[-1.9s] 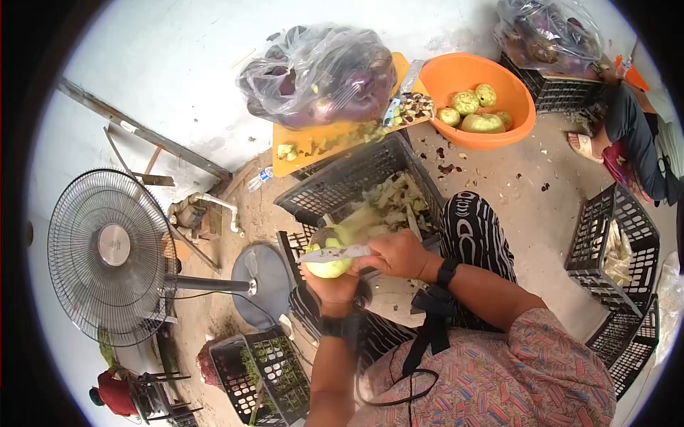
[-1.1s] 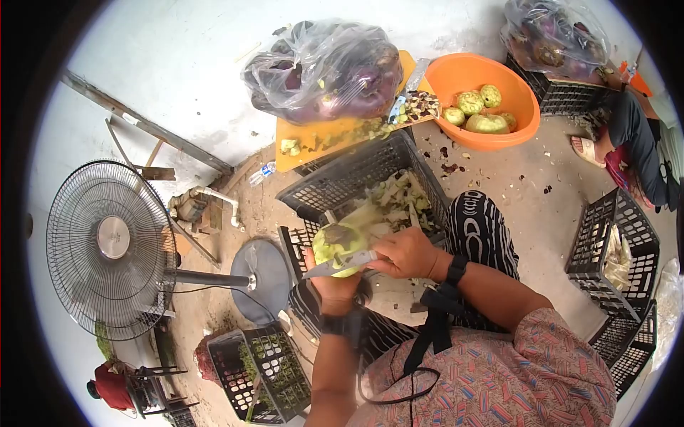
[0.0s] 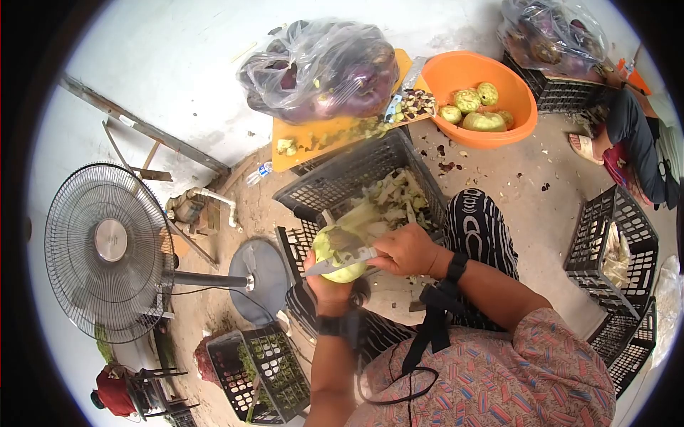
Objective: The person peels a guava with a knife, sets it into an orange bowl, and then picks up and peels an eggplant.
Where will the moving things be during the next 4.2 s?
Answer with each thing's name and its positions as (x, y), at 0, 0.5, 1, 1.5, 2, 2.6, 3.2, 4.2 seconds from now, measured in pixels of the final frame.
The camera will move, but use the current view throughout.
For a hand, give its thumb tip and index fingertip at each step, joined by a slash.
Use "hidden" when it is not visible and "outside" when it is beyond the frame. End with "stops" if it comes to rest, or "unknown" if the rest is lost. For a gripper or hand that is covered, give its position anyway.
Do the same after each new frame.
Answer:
large pale green peeled fruit: (340, 253) (356, 269) (342, 252) (340, 256) (330, 248) (338, 253) (338, 252) (344, 254)
pointed steel paring knife: (357, 257) (361, 240) (356, 261) (357, 258) (353, 248) (356, 246) (354, 260) (357, 261)
left hand: (307, 251)/(331, 230) (326, 257)/(348, 246) (308, 249)/(330, 231) (304, 253)/(327, 234) (294, 252)/(320, 228) (302, 252)/(329, 230) (303, 250)/(330, 230) (308, 250)/(335, 231)

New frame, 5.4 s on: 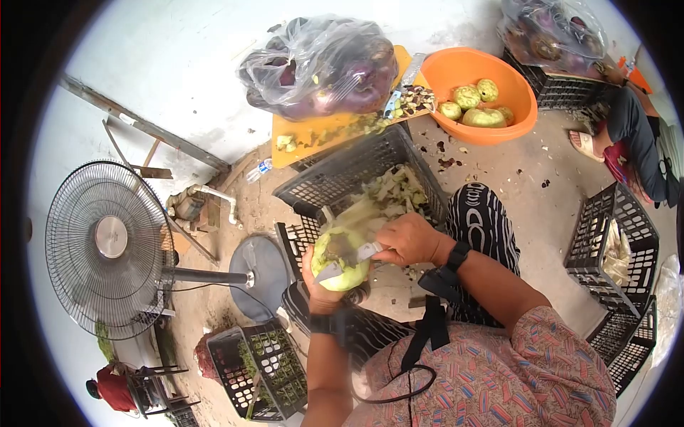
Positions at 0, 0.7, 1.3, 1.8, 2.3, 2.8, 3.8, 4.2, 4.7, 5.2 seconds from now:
large pale green peeled fruit: (340, 259) (337, 242) (344, 246) (339, 242) (341, 227) (336, 236) (347, 240) (352, 241) (345, 236) (356, 241)
pointed steel paring knife: (364, 252) (359, 211) (362, 249) (386, 189) (415, 206) (397, 258) (413, 264) (417, 263) (402, 267) (413, 261)
left hand: (306, 245)/(339, 233) (300, 242)/(330, 221) (305, 242)/(341, 222) (302, 239)/(335, 215) (308, 229)/(328, 209) (304, 239)/(321, 218) (316, 238)/(329, 217) (319, 236)/(339, 216) (317, 237)/(329, 215) (326, 237)/(335, 221)
right hand: (374, 260)/(388, 246) (374, 217)/(382, 216) (379, 257)/(373, 243) (404, 210)/(407, 204) (428, 219)/(427, 207) (422, 270)/(412, 260) (439, 271)/(427, 266) (441, 267)/(432, 265) (422, 279)/(410, 276) (436, 267)/(424, 264)

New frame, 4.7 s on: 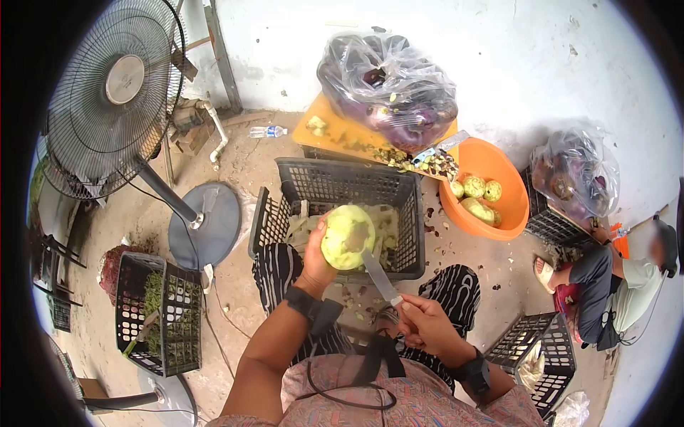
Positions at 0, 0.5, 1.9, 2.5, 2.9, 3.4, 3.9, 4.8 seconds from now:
large pale green peeled fruit: (347, 237) (356, 247) (362, 252) (356, 242) (366, 254) (365, 248) (361, 244) (370, 256)
pointed steel paring knife: (387, 288) (402, 288) (392, 287) (370, 278) (398, 279) (384, 284) (386, 278) (408, 299)
left hand: (324, 223)/(343, 211) (335, 228)/(346, 219) (347, 233)/(353, 228) (328, 224)/(342, 221) (360, 240)/(362, 230) (356, 236)/(356, 226) (351, 232)/(350, 222) (365, 245)/(366, 232)
right hand: (402, 306)/(387, 299) (422, 300)/(408, 294) (405, 300)/(392, 291) (377, 294)/(368, 285) (413, 290)/(401, 280) (393, 296)/(381, 290) (398, 293)/(385, 285) (425, 311)/(412, 307)

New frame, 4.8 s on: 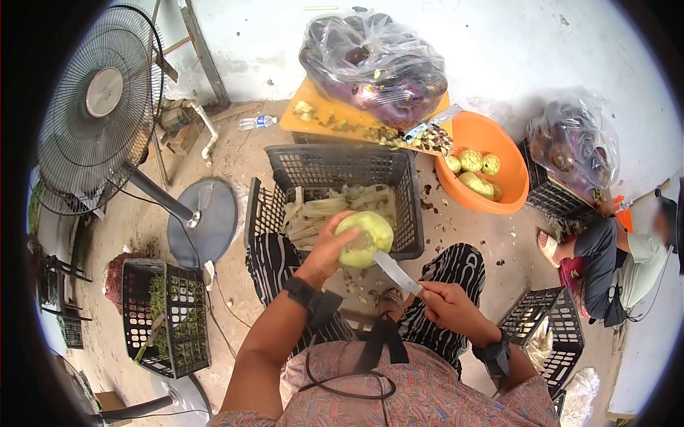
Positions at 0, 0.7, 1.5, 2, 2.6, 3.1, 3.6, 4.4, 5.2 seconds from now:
large pale green peeled fruit: (363, 238) (359, 229) (358, 230) (360, 234) (354, 226) (358, 231) (355, 228) (362, 234) (362, 233)
pointed steel paring knife: (405, 281) (385, 268) (380, 272) (392, 268) (370, 271) (382, 270) (372, 269) (387, 271) (383, 269)
left hand: (357, 227)/(358, 214) (349, 220)/(347, 212) (353, 222)/(346, 207) (354, 224)/(351, 211) (347, 218)/(341, 206) (354, 223)/(344, 208) (346, 217)/(341, 205) (358, 225)/(354, 212) (355, 222)/(347, 215)
right hand: (423, 292)/(410, 288) (398, 282)/(384, 275) (392, 290)/(377, 282) (410, 280)/(396, 273) (381, 287)/(368, 279) (395, 283)/(381, 277) (383, 283)/(370, 276) (402, 283)/(387, 280) (398, 283)/(383, 277)

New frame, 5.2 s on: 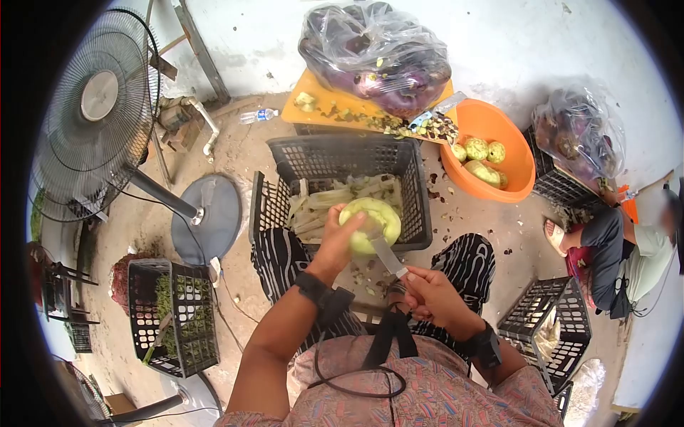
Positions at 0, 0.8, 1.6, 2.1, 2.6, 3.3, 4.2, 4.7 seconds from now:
large pale green peeled fruit: (370, 225) (367, 223) (351, 215) (353, 213) (353, 213) (353, 216) (347, 216) (345, 216)
pointed steel paring knife: (392, 262) (386, 265) (379, 253) (396, 235) (374, 232) (381, 231) (388, 228) (393, 228)
left hand: (362, 214)/(353, 207) (346, 204)/(351, 198) (332, 198)/(330, 196) (332, 199)/(333, 197) (328, 199)/(334, 199) (331, 199)/(333, 201) (329, 201)/(326, 200) (330, 202)/(323, 199)
right hand: (408, 276)/(392, 270) (404, 277)/(386, 276) (401, 264)/(382, 266) (406, 248)/(404, 231) (402, 259)/(395, 243) (407, 255)/(398, 240) (411, 255)/(405, 241) (417, 255)/(410, 241)

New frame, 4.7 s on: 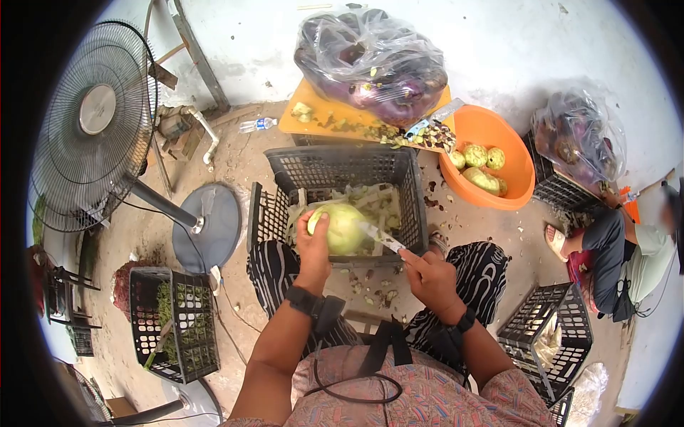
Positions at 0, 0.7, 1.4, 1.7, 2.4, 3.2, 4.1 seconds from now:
large pale green peeled fruit: (339, 228) (337, 225) (348, 226) (370, 245) (350, 231) stops
pointed steel paring knife: (387, 240) (409, 236) (394, 238) (400, 226) (378, 247) (373, 236) (376, 240)
left hand: (323, 215)/(317, 211) (314, 212)/(317, 210) (333, 224)/(329, 205) (355, 237)/(354, 217) (334, 222)/(345, 209) (326, 218)/(344, 210) (330, 216)/(348, 209)
right hand: (411, 267)/(403, 253) (411, 247)/(408, 241) (403, 258)/(394, 255) (408, 250)/(399, 245) (402, 267)/(400, 249) (396, 248)/(400, 237) (393, 251)/(401, 244)

